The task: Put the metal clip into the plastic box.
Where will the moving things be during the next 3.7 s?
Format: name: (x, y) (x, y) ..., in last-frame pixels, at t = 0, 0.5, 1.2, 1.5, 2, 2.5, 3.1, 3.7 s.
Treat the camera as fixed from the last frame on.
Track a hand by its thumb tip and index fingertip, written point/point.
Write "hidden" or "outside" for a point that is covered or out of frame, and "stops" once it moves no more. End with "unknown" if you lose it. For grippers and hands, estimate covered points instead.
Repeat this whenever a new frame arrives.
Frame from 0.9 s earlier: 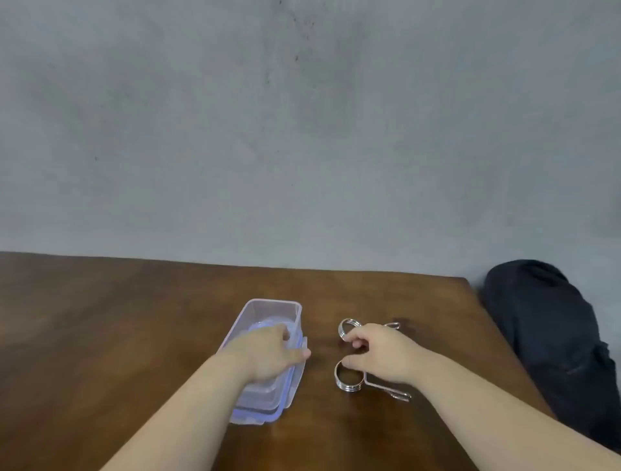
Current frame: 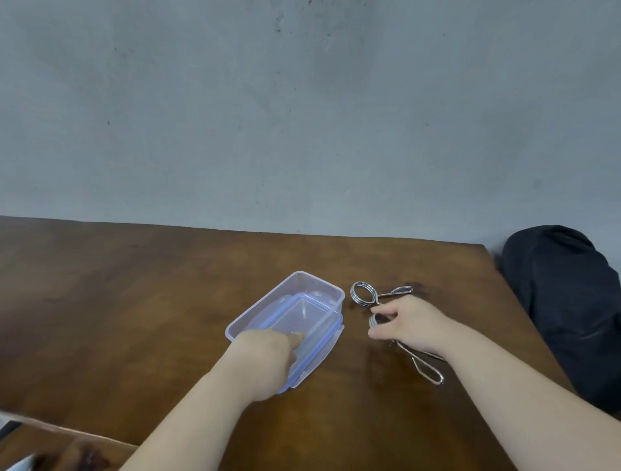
clear plastic box: (286, 319) (351, 334) (354, 337) stops
clear lid with blue rim: (294, 342) (352, 354) (351, 356) (353, 359) (357, 350) (358, 347) (358, 349) (358, 354)
metal spring clip: (401, 345) (401, 293) (350, 318) (330, 330) (344, 310) stops
metal spring clip: (378, 296) (378, 296) (378, 296) (378, 296) (378, 296) (385, 294) (412, 297) (353, 319)
left hand: (281, 352)/(303, 321) (300, 349)/(344, 329) (319, 373)/(300, 297) (326, 378)/(322, 320) (324, 376)/(325, 323) (328, 370)/(329, 318) (325, 374)/(327, 322) (326, 374)/(327, 323)
right hand: (370, 334)/(370, 313) (366, 279)/(368, 253) (324, 318)/(341, 316) (321, 346)/(327, 339) (349, 269)/(341, 275) (399, 307)/(364, 288) (406, 307)/(402, 290) (348, 328)/(334, 300)

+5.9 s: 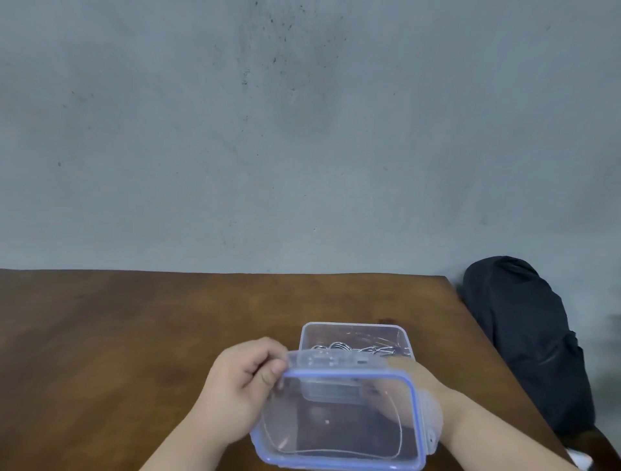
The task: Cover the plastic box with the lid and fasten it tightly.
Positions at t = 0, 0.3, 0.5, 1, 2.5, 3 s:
clear lid with blue rim: (340, 416) (340, 382) (354, 361) (358, 352) stops
left hand: (284, 357)/(282, 375) (295, 318)/(299, 337) (313, 303)/(320, 318) (305, 326)/(309, 334) (312, 342)/(321, 315) (337, 403)/(344, 320)

